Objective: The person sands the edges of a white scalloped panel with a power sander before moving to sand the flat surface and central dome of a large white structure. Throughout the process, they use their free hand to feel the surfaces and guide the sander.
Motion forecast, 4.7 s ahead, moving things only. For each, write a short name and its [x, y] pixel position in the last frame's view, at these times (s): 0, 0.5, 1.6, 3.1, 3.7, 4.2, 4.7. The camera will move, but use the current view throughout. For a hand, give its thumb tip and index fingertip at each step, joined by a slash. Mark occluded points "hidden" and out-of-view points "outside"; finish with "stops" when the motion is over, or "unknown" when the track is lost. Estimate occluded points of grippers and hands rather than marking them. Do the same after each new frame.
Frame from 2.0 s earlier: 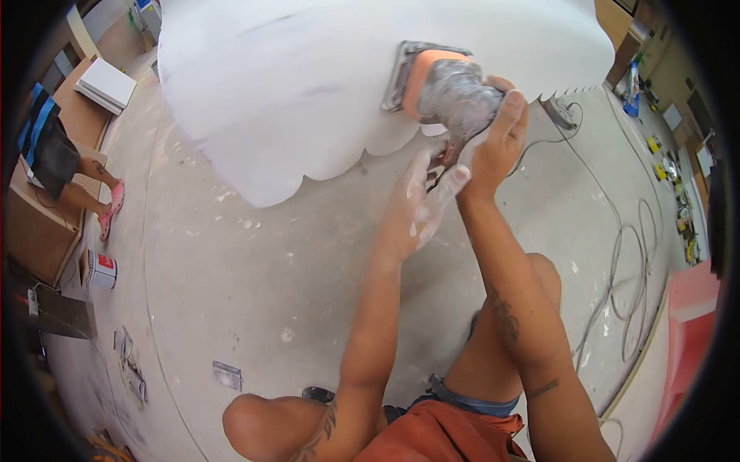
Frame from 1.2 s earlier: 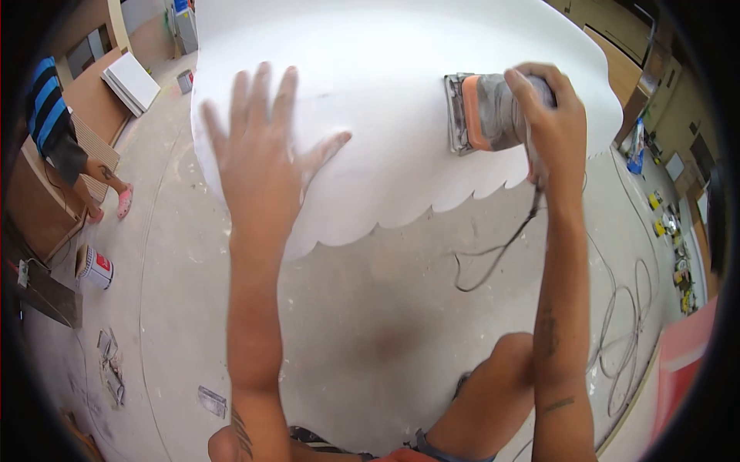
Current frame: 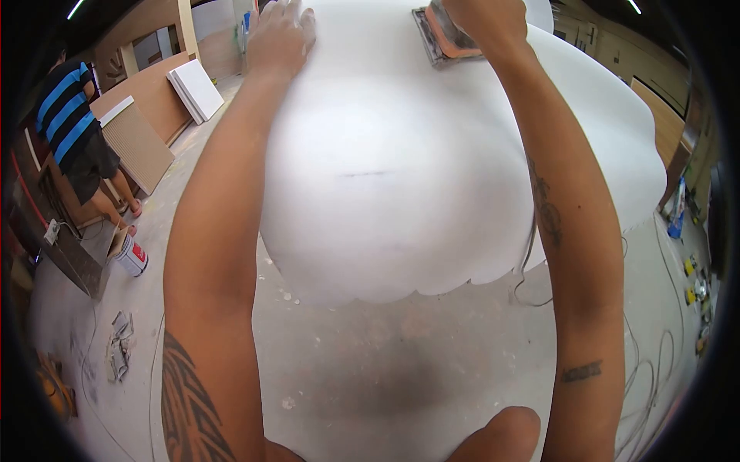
orange and gray power sander: [451, 33] outside outside outside outside outside outside
left hand: [302, 16]/outside [305, 7]/[298, 14] [345, 30]/[311, 8] outside [294, 4]/[290, 4] [315, 2]/outside [328, 4]/[318, 3]

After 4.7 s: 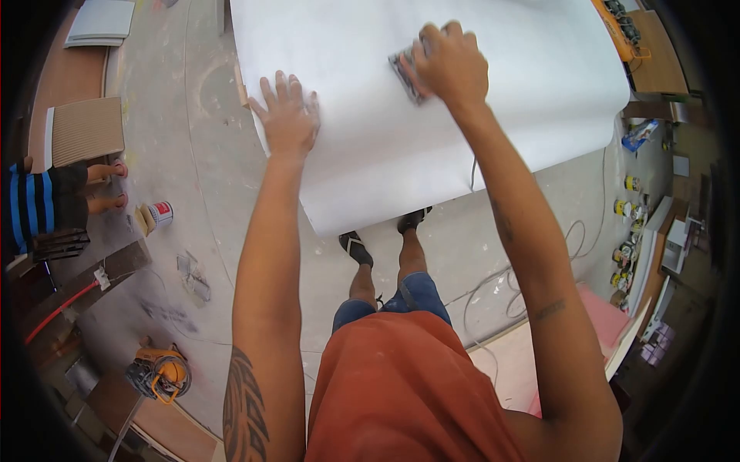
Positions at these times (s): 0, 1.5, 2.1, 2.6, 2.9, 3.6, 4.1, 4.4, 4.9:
orange and gray power sander: [414, 72] [446, 112] [451, 82] [499, 70] [500, 37] outside hidden hidden hidden
left hand: [310, 97]/[290, 76] [341, 92]/[337, 66] [359, 142]/[382, 112] [401, 117]/[405, 76] [432, 70]/[421, 37] [416, 32]/[402, 9] unknown
right hand: [418, 46]/[428, 39] [448, 117]/[452, 112] [458, 72]/[467, 65] [510, 57]/[518, 52] [499, 21]/[502, 4] [523, 1]/outside unknown

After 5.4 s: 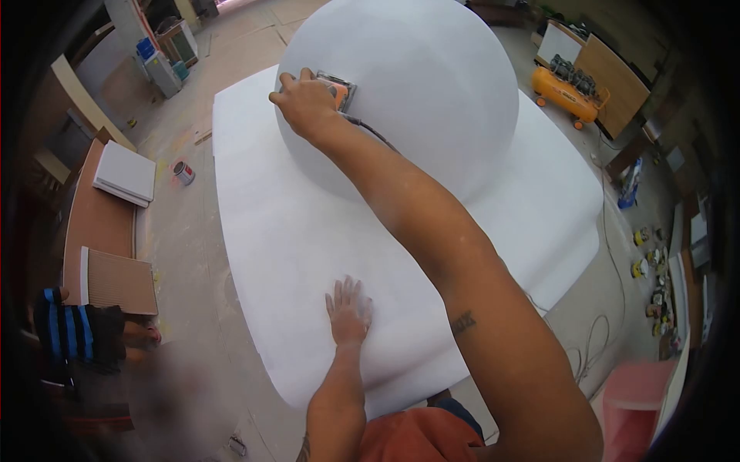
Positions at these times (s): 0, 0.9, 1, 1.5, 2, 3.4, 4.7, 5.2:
orange and gray power sander: [334, 92] [339, 78] [342, 76] [345, 83] [347, 82] [350, 90] [328, 47] [313, 52]
right hand: [294, 107]/[279, 100] [299, 86]/[285, 75] [300, 85]/[286, 74] [303, 92]/[290, 81] [303, 91]/[291, 80] [315, 105]/[297, 95] [310, 26]/[305, 17] [292, 27]/[287, 17]

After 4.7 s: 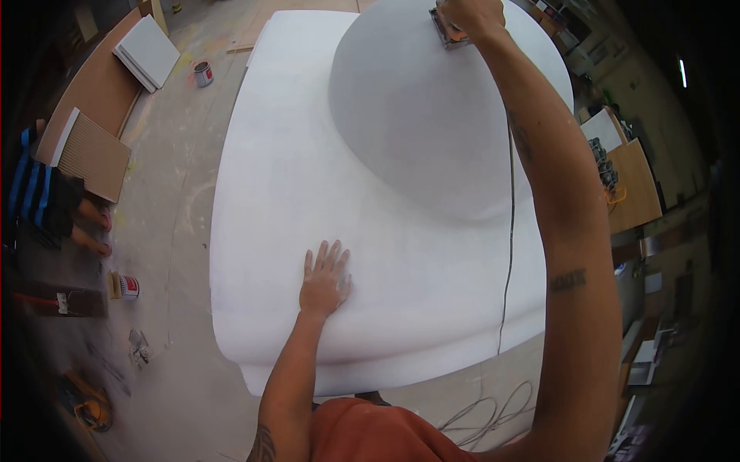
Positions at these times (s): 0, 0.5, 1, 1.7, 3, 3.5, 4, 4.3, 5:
orange and gray power sander: [453, 25] [438, 20] [431, 29] [437, 52] [543, 84] [549, 115] [552, 148] [553, 167] [543, 74]
left hand: [348, 277]/[346, 250] [347, 276]/[346, 251] [346, 275]/[345, 250] [346, 274]/[345, 251] [466, 62]/[446, 34] unknown
right hand: outside outside outside [431, 25]/[427, 14] [552, 53]/[562, 42] unknown

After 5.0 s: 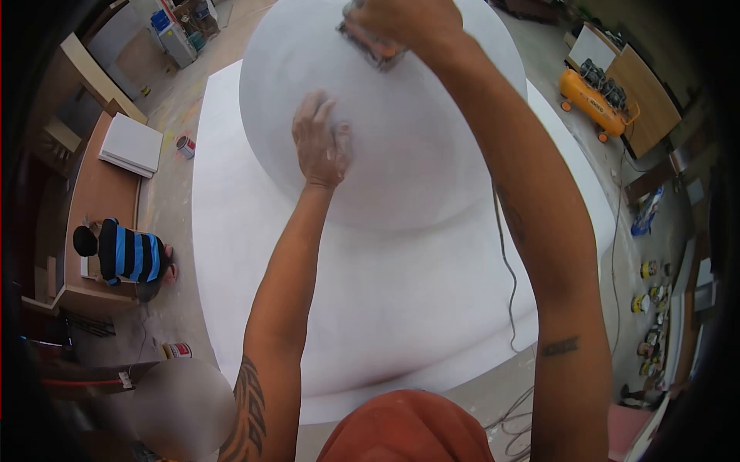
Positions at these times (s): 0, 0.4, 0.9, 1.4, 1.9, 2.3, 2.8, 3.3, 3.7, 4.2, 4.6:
orange and gray power sander: [375, 35] [375, 7] outside outside [402, 65] [456, 92] [486, 125] [501, 21] [474, 27] outside [529, 66]
left hand: [351, 126]/[343, 99] [314, 85]/[288, 66] [341, 85]/[352, 59] [340, 81]/[345, 56] [330, 72]/[333, 50] [364, 87]/[371, 57] [376, 95]/[391, 60] [476, 115]/[485, 85] [478, 160]/[493, 148] [483, 154]/[496, 142] [476, 141]/[489, 123]
right hand: [365, 2]/outside outside outside outside [397, 61]/[393, 27] [461, 82]/[477, 54] [492, 118]/[509, 97] outside [470, 3]/outside outside [538, 52]/[544, 40]

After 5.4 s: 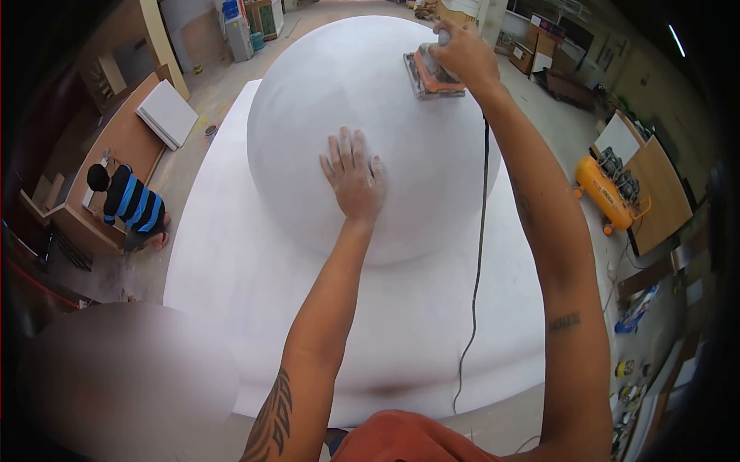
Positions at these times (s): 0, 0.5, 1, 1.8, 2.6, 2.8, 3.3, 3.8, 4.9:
orange and gray power sander: [435, 69] [414, 59] [392, 40] [416, 38] [420, 54] [425, 51] [426, 38] hidden [404, 12]
left hand: [372, 157]/[357, 131] [376, 162]/[366, 135] [375, 155]/[366, 130] [366, 78]/[340, 54] [361, 77]/[367, 60] [359, 80]/[364, 64] [374, 95]/[391, 76] unknown
right hand: [427, 49]/[434, 29] [409, 34]/[409, 16] [383, 12]/[381, 3] [407, 15]/outside [418, 33]/[422, 14] [422, 34]/[428, 16] [425, 12]/[426, 4] unknown

